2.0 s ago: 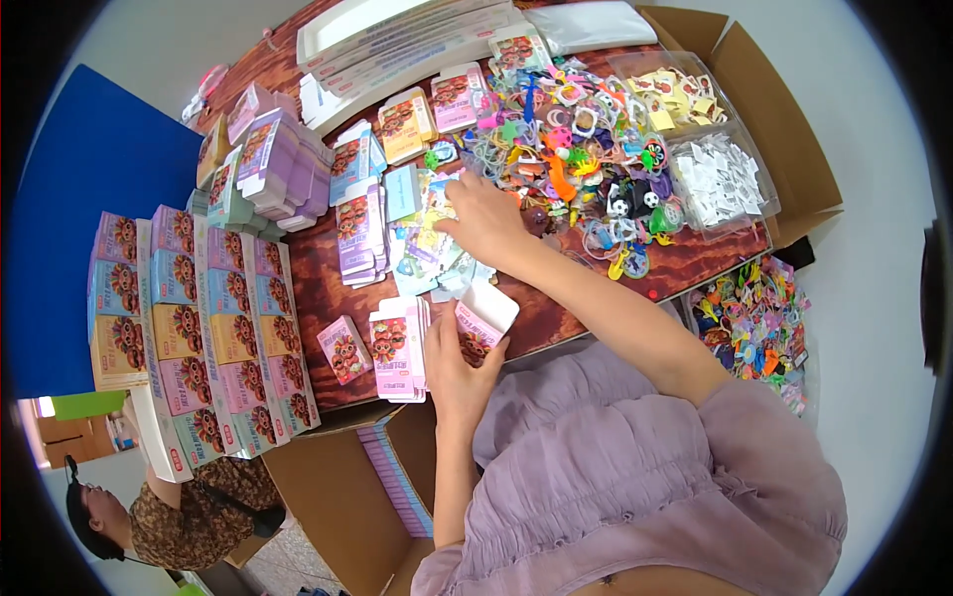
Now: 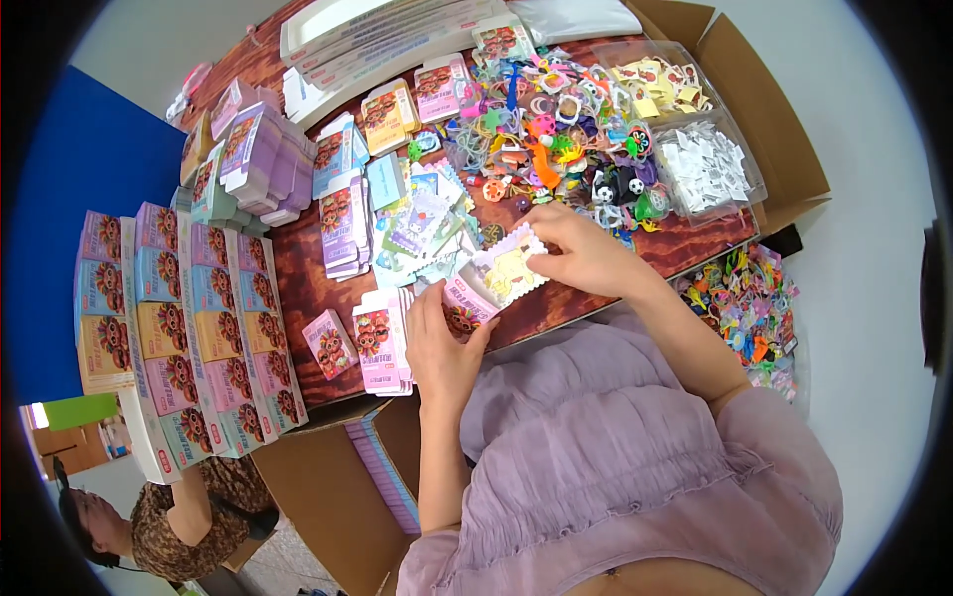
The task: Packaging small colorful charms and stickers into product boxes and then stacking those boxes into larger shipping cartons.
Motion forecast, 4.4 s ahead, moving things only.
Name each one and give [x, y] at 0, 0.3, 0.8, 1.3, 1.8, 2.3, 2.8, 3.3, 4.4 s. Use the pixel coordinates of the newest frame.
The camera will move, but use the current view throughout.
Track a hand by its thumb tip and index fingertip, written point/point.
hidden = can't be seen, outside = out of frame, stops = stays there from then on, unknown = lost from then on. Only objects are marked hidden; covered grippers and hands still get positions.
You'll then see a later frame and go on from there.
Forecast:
pink product box: [466, 304] [482, 297] [472, 298] [450, 304] [455, 307] [490, 305] [496, 296] [508, 296] [515, 285]
pale purple charm with cord: hidden hidden hidden [547, 80] [532, 185] [515, 286] [515, 274] hidden hidden
left hand: [486, 323]/[439, 282] [499, 321]/[452, 276] [496, 317]/[446, 280] [476, 322]/[427, 287] [479, 325]/[433, 292] [510, 325]/[462, 285] [518, 315]/[470, 278] [535, 306]/[491, 268] [531, 312]/[496, 264]
right hand: [534, 264]/[525, 250] [507, 274]/[500, 253] [517, 175]/[517, 172] [562, 72]/[564, 80] [517, 257]/[517, 246] [505, 269]/[504, 252] [522, 275]/[509, 245] [537, 278]/[533, 268] [697, 170]/[701, 171]

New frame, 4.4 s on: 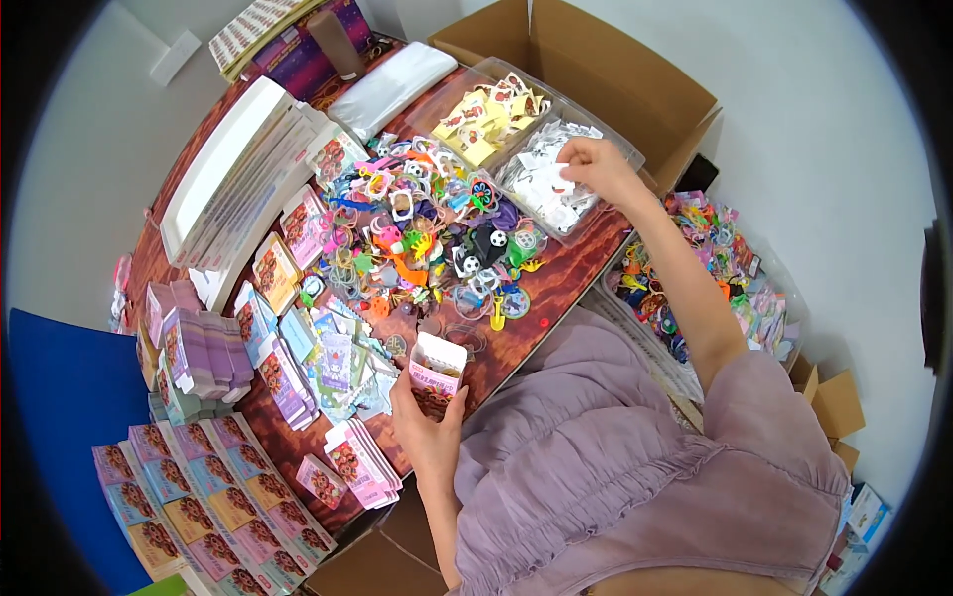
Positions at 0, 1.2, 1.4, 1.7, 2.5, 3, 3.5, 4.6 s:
pink product box: [435, 377] [415, 387] [428, 383] [445, 401] [455, 406] [365, 461] [304, 486] [307, 489]
pink product box: [349, 470] [349, 470] [349, 470] [349, 470] [349, 470] [352, 471] [354, 471] [406, 413]
left hand: [461, 392]/[410, 367] [459, 379]/[395, 374] [454, 384]/[396, 374] [446, 403]/[409, 376] [452, 405]/[407, 381] [355, 464]/[334, 450] [327, 488]/[299, 486] [411, 428]/[378, 413]
right hand: [561, 175]/[566, 174] [441, 362]/[426, 348] [444, 360]/[434, 350] [451, 364]/[439, 357] [456, 373]/[449, 372] [436, 404]/[422, 397] [358, 455]/[341, 447] [404, 381]/[384, 354]

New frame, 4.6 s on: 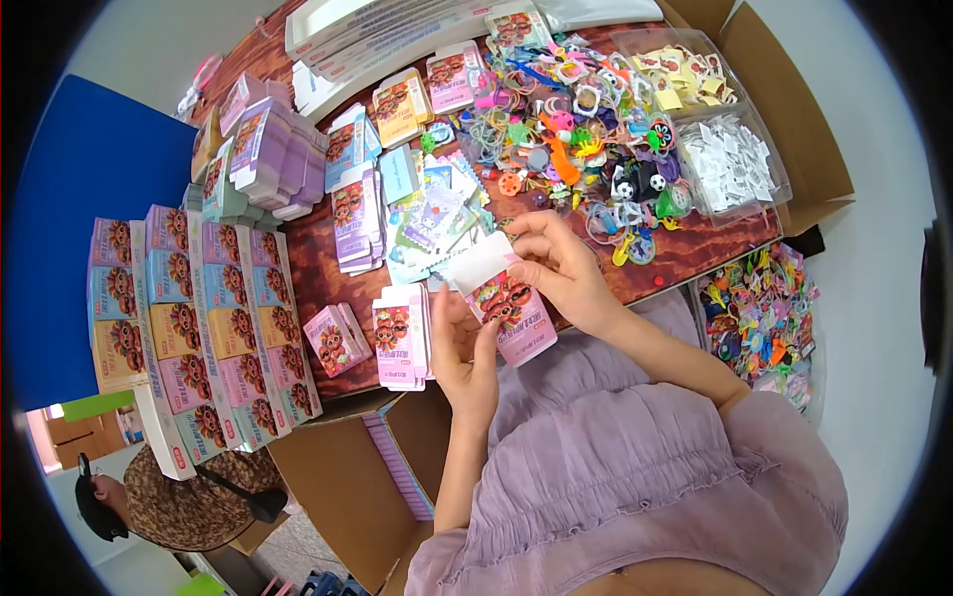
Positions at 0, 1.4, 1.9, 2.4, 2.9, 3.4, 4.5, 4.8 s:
pink product box: [506, 301] [457, 314] [446, 321] [471, 313] [486, 313] [497, 314] [509, 309] [526, 306]
purple sticker card: [436, 213] [436, 213] [439, 208] [499, 287] hidden hidden hidden hidden
gray charm with cord: [579, 271] [579, 271] [579, 271] [579, 271] [579, 271] [575, 273] [572, 238] [549, 284]
left hand: [486, 321]/[458, 289] [497, 323]/[437, 277] [486, 328]/[428, 305] [496, 335]/[442, 296] [499, 342]/[459, 297] [514, 336]/[469, 291] [522, 331]/[475, 285] [537, 326]/[495, 277]
right hand: [515, 268]/[504, 231] [499, 284]/[493, 277] [448, 201]/[457, 176] [514, 288]/[527, 275] [486, 337]/[492, 283] [571, 285]/[567, 253] [571, 235]/[570, 243] [550, 290]/[546, 272]

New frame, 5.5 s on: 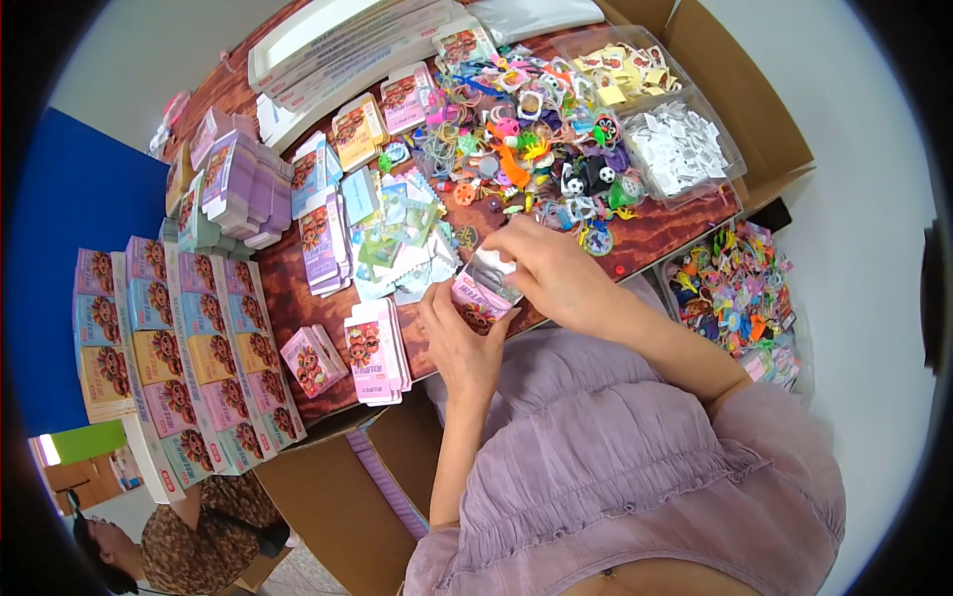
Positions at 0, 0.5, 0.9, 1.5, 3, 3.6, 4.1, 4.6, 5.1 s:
pink product box: [482, 295] [489, 300] [481, 287] [508, 287] [477, 293] [482, 291] [489, 288] [519, 280] [512, 288]
small white sticker: hidden hidden hidden hidden [680, 150] [694, 137] [692, 128] [535, 255] hidden
small yellow-backed sticker: hidden hidden hidden hidden [662, 125] [681, 142] [684, 152] stops
left hand: [510, 311]/[449, 279] [512, 314]/[457, 277] [511, 310]/[458, 275] [532, 316]/[484, 268] [507, 317]/[460, 275] [511, 316]/[464, 273] [517, 313]/[469, 268] [545, 299]/[489, 258] [537, 305]/[478, 269]
right hand: [505, 279]/[494, 256] [508, 284]/[508, 274] [507, 310]/[509, 290] [664, 148]/[665, 148] [670, 129]/[671, 133] [685, 130]/[683, 130] [691, 121]/[687, 124] [523, 244]/[526, 248] [518, 263]/[515, 254]

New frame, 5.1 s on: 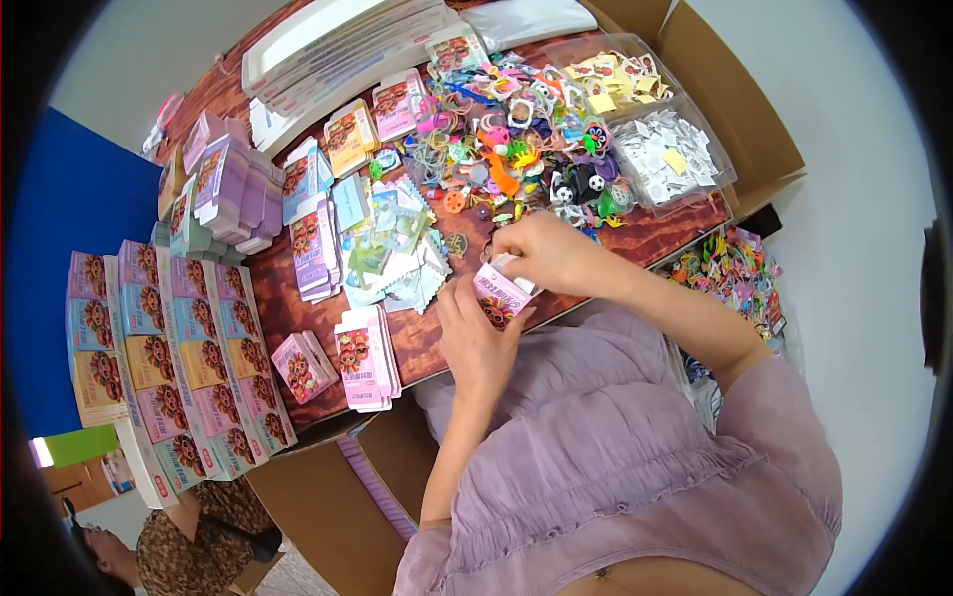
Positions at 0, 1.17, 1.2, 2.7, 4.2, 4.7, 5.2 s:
pink product box: [500, 295] [506, 310] [506, 312] [289, 372] [281, 371] stops
pink product box: [356, 362] [356, 362] [356, 362] [356, 362] [488, 309] [502, 335] [505, 345]
left hand: [525, 312]/[467, 275] [497, 317]/[470, 281] [497, 316]/[465, 279] [274, 375]/[255, 357] [479, 329]/[450, 297] [491, 342]/[440, 295] [489, 343]/[463, 295]
right hand: [506, 270]/[504, 261] [521, 269]/[511, 266] [520, 273]/[511, 270] [466, 318]/[455, 307] [497, 279]/[484, 259] [497, 306]/[502, 297] [513, 309]/[508, 303]

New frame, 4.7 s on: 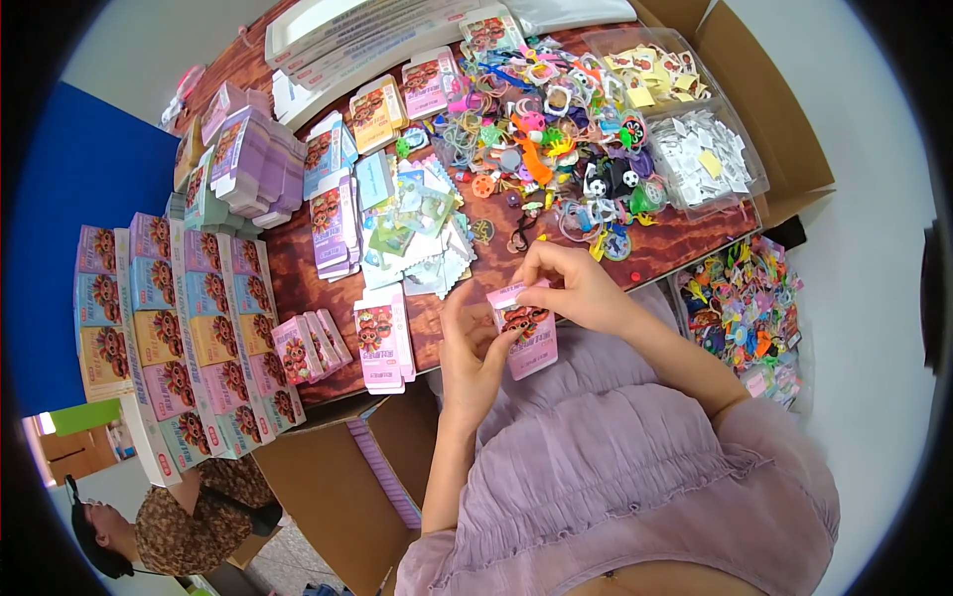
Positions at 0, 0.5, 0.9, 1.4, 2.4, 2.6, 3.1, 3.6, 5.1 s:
pink product box: [524, 328] [527, 338] [436, 310] [453, 306] [468, 314] [469, 311] [465, 307] [462, 297] [492, 310]
green picture sticker card: [427, 212] [427, 212] [427, 212] [420, 207] [466, 280] [476, 296] hidden hidden hidden
round orange charm: [484, 185] [484, 185] [484, 185] [484, 185] [484, 185] [484, 185] [483, 179] [478, 122] [481, 279]
left hand: [513, 334]/[464, 283] [510, 335]/[487, 285] [477, 322]/[413, 278] [471, 331]/[417, 291] [488, 329]/[442, 289] [483, 333]/[437, 292] [482, 333]/[434, 294] [479, 325]/[428, 286] [513, 328]/[473, 281]
right hand: [523, 299]/[528, 290] [539, 303]/[534, 296] [469, 290]/[467, 286] [425, 196]/[415, 175] [477, 292]/[480, 284] [482, 277]/[482, 276] [486, 195]/[483, 187] [482, 115]/[476, 113] [487, 281]/[477, 272]

